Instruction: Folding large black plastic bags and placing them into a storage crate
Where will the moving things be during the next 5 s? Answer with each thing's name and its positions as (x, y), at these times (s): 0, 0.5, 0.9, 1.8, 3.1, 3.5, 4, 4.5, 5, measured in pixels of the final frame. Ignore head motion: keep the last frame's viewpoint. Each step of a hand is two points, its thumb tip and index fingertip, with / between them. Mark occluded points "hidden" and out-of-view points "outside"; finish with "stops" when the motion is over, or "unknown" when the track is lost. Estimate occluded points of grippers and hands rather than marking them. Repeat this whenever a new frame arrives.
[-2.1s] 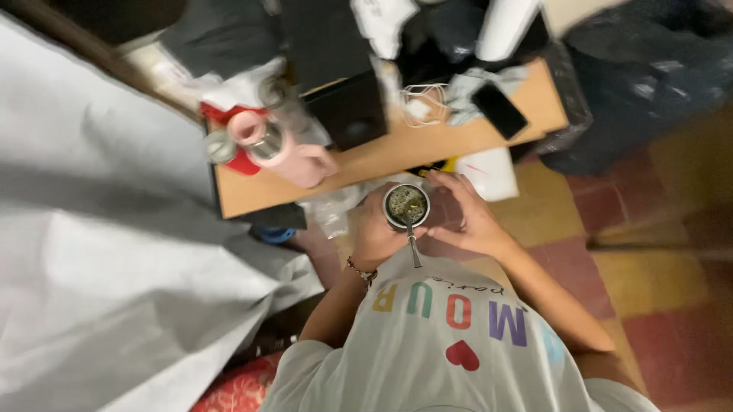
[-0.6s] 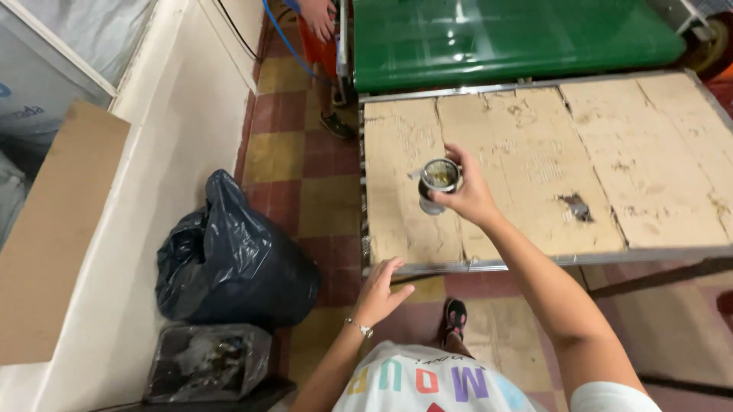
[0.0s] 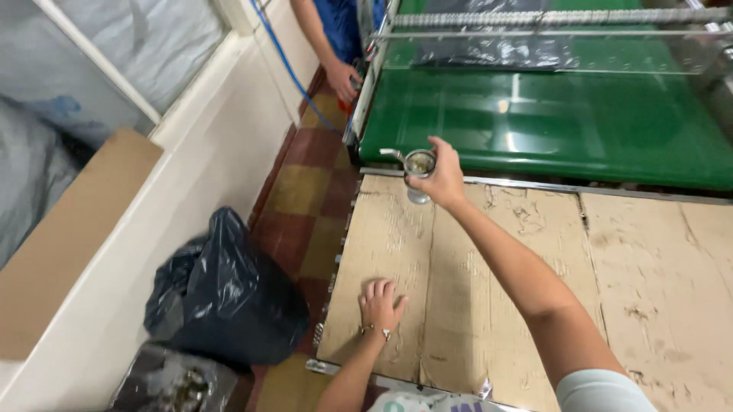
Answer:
metal mate cup with straw: (419, 173) (399, 141) (387, 136) (389, 145) (403, 161) (407, 162) (388, 153) (367, 151) (352, 139)
right hand: (407, 182)/(430, 139) (387, 147)/(407, 110) (375, 143)/(394, 106) (377, 153)/(397, 115) (395, 173)/(411, 131) (397, 174)/(413, 132) (378, 165)/(394, 122) (357, 159)/(374, 121) (339, 146)/(358, 110)

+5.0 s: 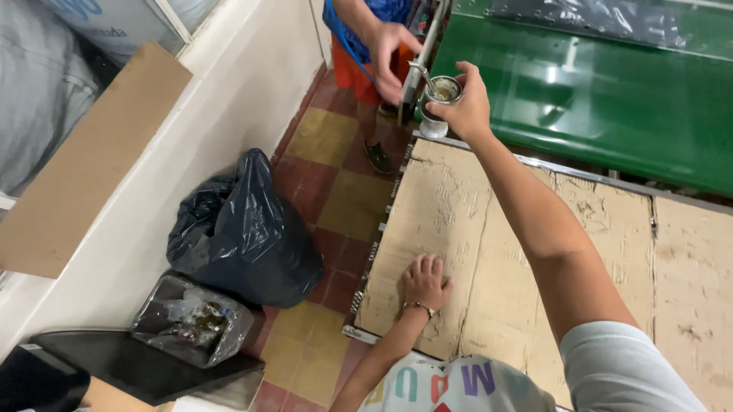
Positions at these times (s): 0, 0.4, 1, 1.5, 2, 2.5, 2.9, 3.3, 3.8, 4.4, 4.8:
metal mate cup with straw: (441, 100) (430, 87) (425, 55) (415, 7) hidden hidden hidden hidden hidden hidden hidden
left hand: (450, 279)/(440, 260) (446, 279)/(436, 261) (444, 278)/(433, 259) (443, 278)/(432, 260) (440, 284)/(430, 265) (441, 279)/(431, 261) (443, 278)/(434, 260) (440, 281)/(433, 261) (442, 284)/(433, 266) (476, 266)/(471, 262) (541, 217)/(535, 215)
right hand: (427, 107)/(458, 65) (418, 91)/(447, 51) (414, 65)/(443, 25) (425, 69)/(470, 35) (494, 233)/(520, 214) (554, 305)/(571, 289) (612, 348)/(635, 331) (646, 368)/(673, 354) (646, 371)/(674, 356) (657, 374)/(682, 360) (667, 375)/(688, 360)

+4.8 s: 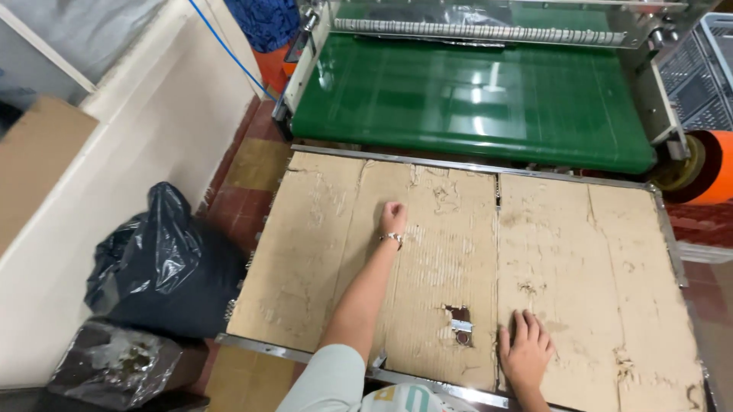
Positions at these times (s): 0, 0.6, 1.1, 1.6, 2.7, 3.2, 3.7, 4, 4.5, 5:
large black plastic bag: (429, 34) (429, 34) (418, 122) (392, 210) (432, 214) (425, 231) (423, 249) (423, 252) (422, 255) (419, 261)
left hand: (403, 204)/(401, 204) (408, 155)/(413, 163) (387, 175)/(384, 180) (320, 307)/(314, 296) (311, 285)/(295, 283) (297, 307)/(300, 297) (307, 309)/(307, 307) (300, 321)/(290, 317) (334, 307)/(317, 277) (389, 232)/(381, 205)
right hand: (501, 328)/(518, 310) (499, 321)/(513, 304) (502, 322)/(516, 305) (481, 279)/(509, 254) (535, 321)/(535, 323) (525, 341)/(540, 330) (530, 360)/(542, 350) (521, 372)/(544, 356) (475, 332)/(497, 308) (451, 248)/(471, 229)

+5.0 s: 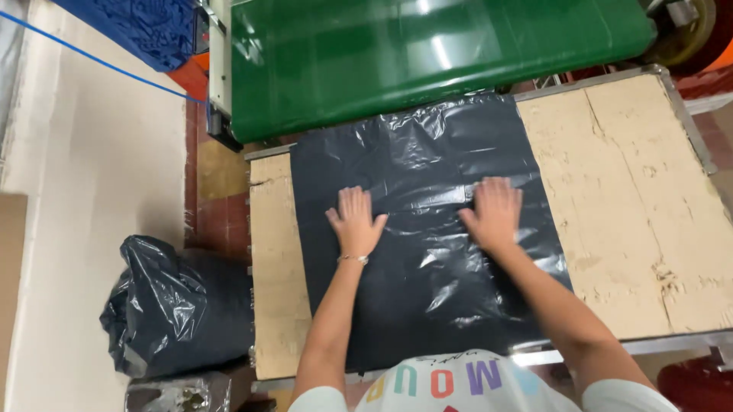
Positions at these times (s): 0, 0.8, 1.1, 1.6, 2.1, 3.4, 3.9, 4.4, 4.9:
large black plastic bag: (426, 229) (426, 226) (436, 238) (436, 249) (434, 239) (435, 267) (446, 257) (460, 272) (458, 268)
left hand: (386, 220)/(367, 195) (414, 203)/(406, 176) (384, 197)/(375, 172) (295, 236)/(293, 222) (342, 166)/(339, 148) (340, 209)/(338, 190) (333, 202)/(330, 195) (336, 241)/(329, 233) (362, 321)/(359, 329)
right hand: (457, 214)/(472, 187) (475, 121)/(479, 105) (498, 144)/(500, 133) (541, 209)/(530, 205) (465, 154)/(472, 127) (492, 178)/(487, 167) (514, 162)/(518, 153) (560, 196)/(565, 200) (539, 284)/(545, 286)

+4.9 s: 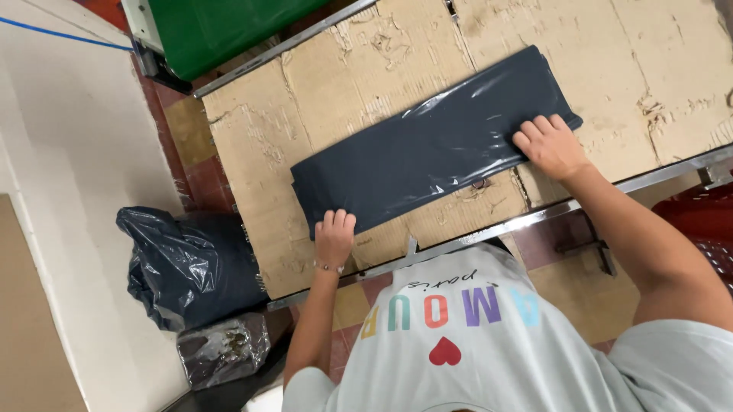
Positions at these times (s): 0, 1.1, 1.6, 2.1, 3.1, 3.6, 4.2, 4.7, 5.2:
large black plastic bag: (433, 143) (435, 143) (435, 169) (477, 144) (484, 143) (623, 198) outside outside outside
left hand: (349, 218)/(348, 226) (371, 181)/(339, 154) (402, 257)/(397, 251) (408, 163)/(404, 163) (448, 116)/(428, 103) (529, 175)/(526, 154) outside outside outside
right hand: (519, 140)/(526, 141) (486, 107)/(504, 66) (415, 243)/(402, 215) (477, 191)/(476, 187) (516, 157)/(536, 142) (638, 173)/(659, 154) outside outside outside

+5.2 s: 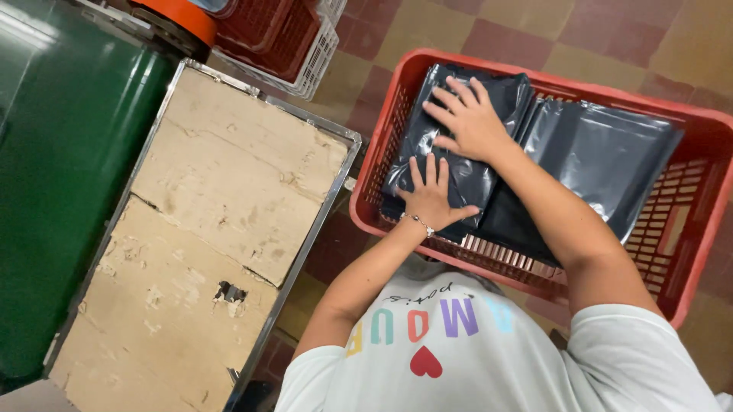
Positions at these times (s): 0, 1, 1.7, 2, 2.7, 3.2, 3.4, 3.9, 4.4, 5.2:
large black plastic bag: (458, 143) (375, 217) hidden hidden hidden hidden hidden hidden hidden hidden
large black plastic bag: outside outside outside outside outside outside outside (78, 267) (167, 318) (169, 283)
left hand: (478, 210)/(443, 162) (268, 322)/(280, 303) (178, 374)/(178, 366) (154, 363)/(155, 365) (127, 303)/(129, 303) (84, 292)/(99, 279) (75, 304)/(93, 285) (59, 378)/(64, 372) outside outside
right hand: (435, 137)/(431, 99) (273, 187)/(273, 187) (203, 268)/(197, 250) (213, 262)/(206, 246) (214, 267)/(205, 250) (206, 268)/(201, 248) (205, 268)/(199, 251) (194, 257)/(173, 231) (225, 297)/(226, 301) (234, 253)/(238, 250)

